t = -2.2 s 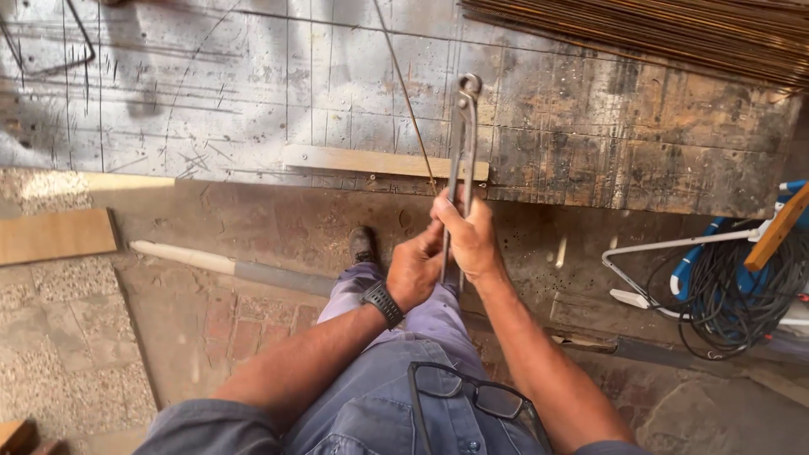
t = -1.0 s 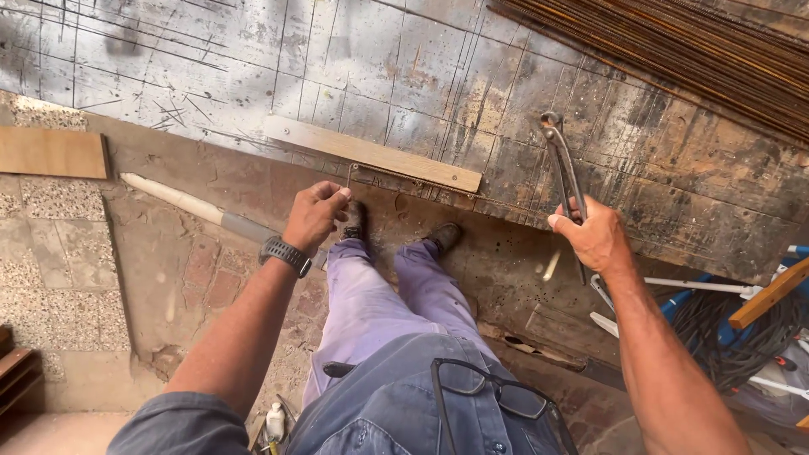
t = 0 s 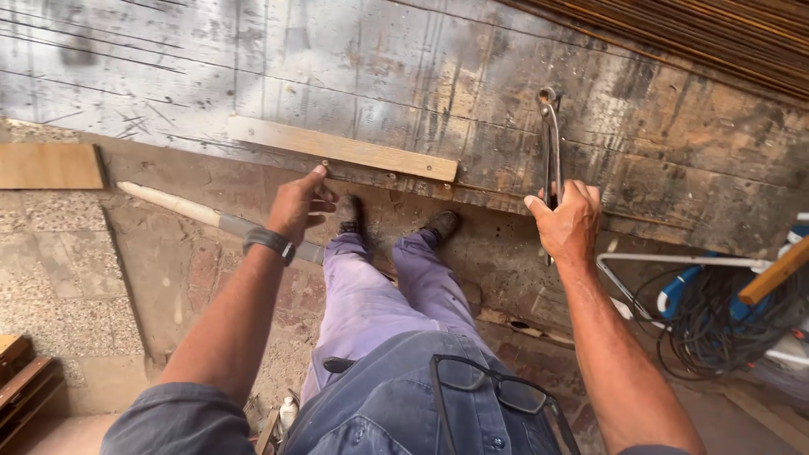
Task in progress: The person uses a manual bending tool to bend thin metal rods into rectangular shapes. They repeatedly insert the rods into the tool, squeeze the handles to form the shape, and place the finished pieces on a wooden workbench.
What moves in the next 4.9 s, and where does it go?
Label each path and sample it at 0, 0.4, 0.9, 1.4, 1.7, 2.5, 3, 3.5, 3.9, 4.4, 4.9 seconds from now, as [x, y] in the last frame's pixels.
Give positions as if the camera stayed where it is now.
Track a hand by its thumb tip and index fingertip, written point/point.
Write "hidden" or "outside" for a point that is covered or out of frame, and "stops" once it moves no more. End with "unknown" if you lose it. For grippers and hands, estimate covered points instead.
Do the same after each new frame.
long steel pincers: [551, 154] [522, 220] [505, 233] [471, 246] [418, 252] [385, 229] [395, 253] [455, 291] [519, 263] [506, 155] [518, 166]
thin metal rod: [499, 193] [508, 196] [504, 197] [478, 207] [450, 232] [429, 231] [434, 243] [440, 236] [470, 191] [430, 182] [437, 185]
left hand: [323, 167]/[330, 195] [322, 165]/[330, 187] [319, 167]/[324, 184] [321, 166]/[325, 185] [322, 167]/[325, 188] [325, 164]/[329, 187] [323, 164]/[328, 186] [325, 166]/[330, 188] [281, 180]/[313, 201] [382, 185]/[392, 206] [390, 186]/[395, 207]
right hand: [532, 202]/[548, 199] [538, 246]/[523, 239] [522, 244]/[507, 251] [463, 290]/[459, 292] [384, 272]/[382, 274] [355, 228]/[349, 230] [379, 261]/[370, 237] [434, 296]/[436, 300] [473, 283]/[477, 285] [507, 198]/[512, 196] [519, 213]/[525, 214]

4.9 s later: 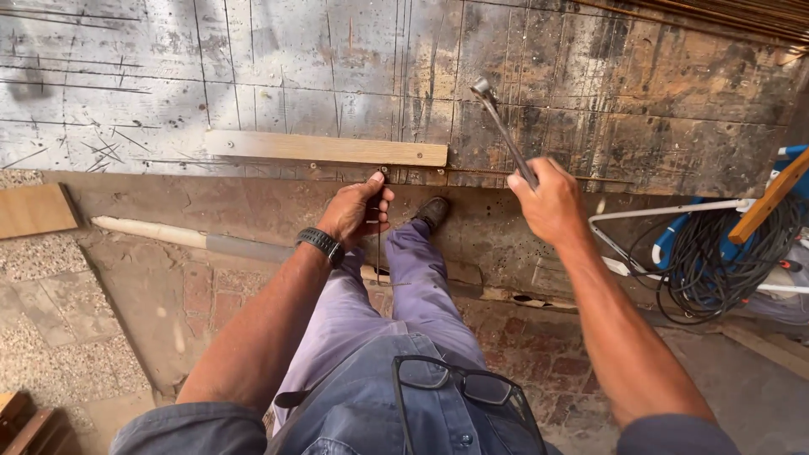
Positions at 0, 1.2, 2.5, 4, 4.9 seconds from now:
long steel pincers: [508, 136] [501, 214] [400, 233] [472, 256] [465, 118]
thin metal rod: [430, 168] [424, 173] [421, 168] [427, 166] [314, 176]
left hand: [382, 176]/[391, 196] [378, 174]/[386, 196] [384, 172]/[393, 198] [388, 186]/[393, 205] [306, 173]/[319, 195]
right hand: [515, 183]/[521, 184] [539, 230]/[516, 236] [351, 260]/[351, 261] [441, 286]/[447, 286] [474, 181]/[479, 174]

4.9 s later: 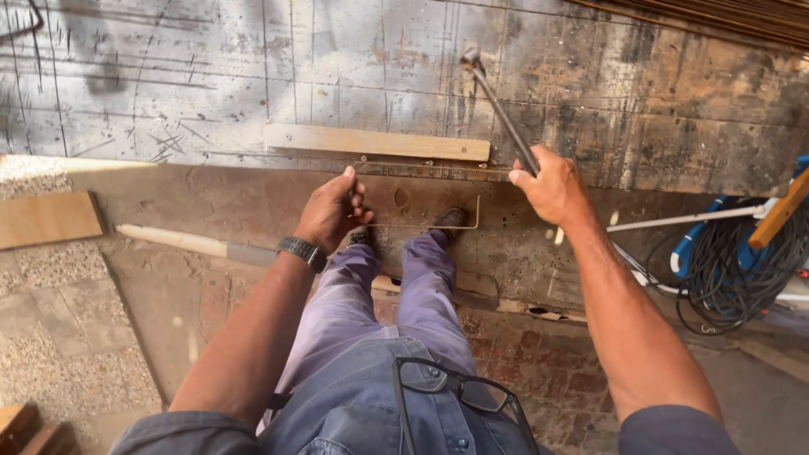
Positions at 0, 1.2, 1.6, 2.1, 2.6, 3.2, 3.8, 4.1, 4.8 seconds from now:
long steel pincers: [504, 118] [543, 215] [540, 212] [529, 213] [446, 285] [528, 222] [525, 218] [508, 226] [439, 229]
thin metal rod: [360, 171] [409, 222] [419, 223] [417, 223] [410, 226] [415, 220] [419, 222] [418, 222] [409, 221]
right hand: [513, 177]/[517, 171] [579, 237]/[554, 236] [581, 228]/[551, 230] [565, 231]/[549, 246] [461, 326]/[457, 343] [562, 243]/[535, 243] [554, 247]/[547, 265] [520, 285]/[513, 287] [397, 260]/[391, 256]

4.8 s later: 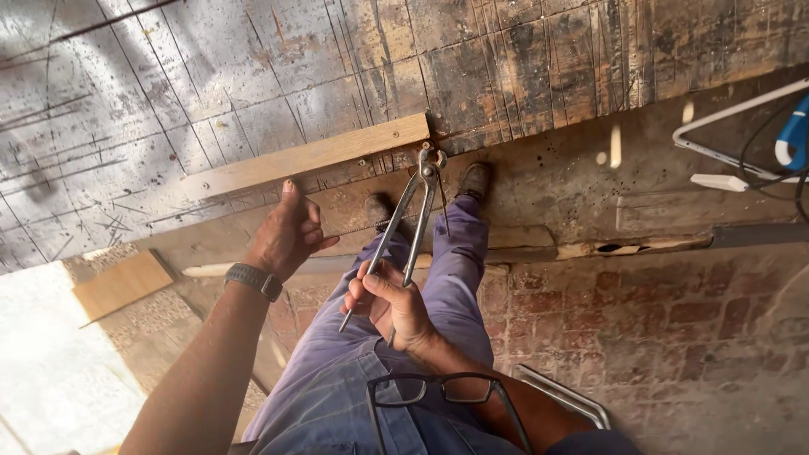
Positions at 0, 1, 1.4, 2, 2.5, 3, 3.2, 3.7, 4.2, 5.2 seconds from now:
long steel pincers: [407, 227] [500, 236] [482, 169] [491, 151] [453, 124] [427, 58] [430, 62] [440, 69] [531, 183] [504, 184]
thin metal rod: [377, 225] [378, 223] [381, 224] [376, 218] [394, 244] [418, 215] [416, 215] stops
left hand: [288, 182]/[318, 218] [292, 181]/[321, 210] [298, 188]/[318, 205] [291, 192]/[309, 204] [329, 248]/[348, 252] [371, 171]/[397, 201] [368, 172]/[394, 201] [371, 171]/[396, 190] [368, 174]/[395, 188] [361, 173]/[391, 188]
right hand: [364, 277]/[360, 273] [477, 289]/[471, 283] [453, 209]/[462, 216] [450, 208]/[463, 197] [463, 232]/[463, 216] [455, 137]/[458, 122] [453, 134]/[457, 120] [469, 124]/[480, 120] [558, 197]/[536, 190] [530, 225]/[534, 239]

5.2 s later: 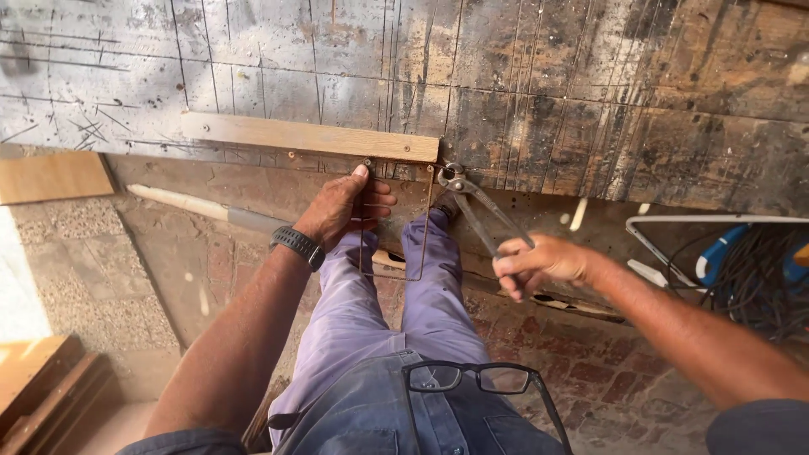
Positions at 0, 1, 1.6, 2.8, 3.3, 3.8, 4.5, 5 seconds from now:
long steel pincers: [487, 220] [391, 241] [473, 258] [522, 164] hidden hidden [582, 207] [581, 183]
thin metal rod: [396, 221] [398, 228] [402, 231] [71, 313] outside outside outside outside
left hand: [365, 165]/[387, 188] [377, 234]/[380, 241] [374, 277]/[374, 273] [211, 243]/[218, 250] outside/[21, 141] outside outside outside
right hand: [497, 263]/[495, 276] [354, 268]/[348, 255] [475, 289]/[479, 287] [523, 203]/[525, 199] unknown

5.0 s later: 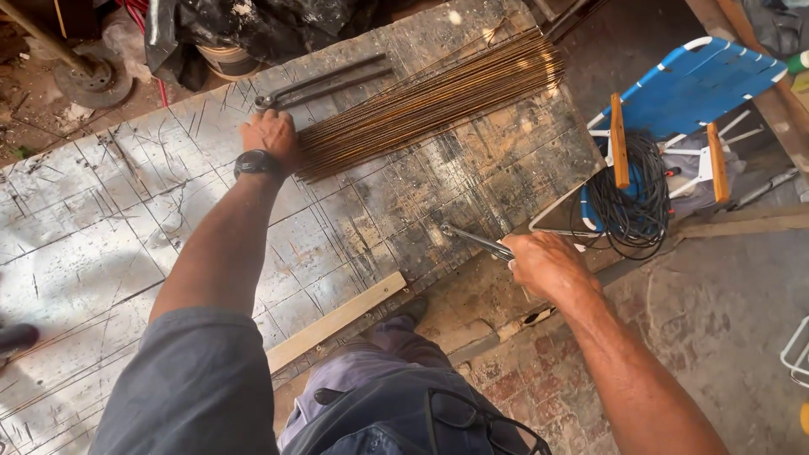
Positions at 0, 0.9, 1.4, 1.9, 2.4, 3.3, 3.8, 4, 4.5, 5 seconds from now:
long steel pincers: [484, 244] [477, 270] [462, 271] [444, 274] [436, 285] [493, 299] [469, 293] [467, 287] [460, 293] [401, 358]
thin metal rod: hidden [235, 314] [265, 382] [263, 376] [256, 377] [249, 395] [254, 383] [255, 381] [257, 378] [256, 386]
left hand: [292, 138]/[285, 131] outside outside outside outside [301, 362]/[276, 340] [290, 360]/[271, 345] stops
right hand: [517, 265]/[505, 257] [485, 303]/[488, 315] [468, 303]/[473, 320] [454, 309]/[461, 321] [449, 320]/[458, 329] [515, 337]/[501, 327] [504, 293]/[487, 305] [501, 280]/[487, 294] [500, 312]/[504, 321] [385, 415]/[383, 420]

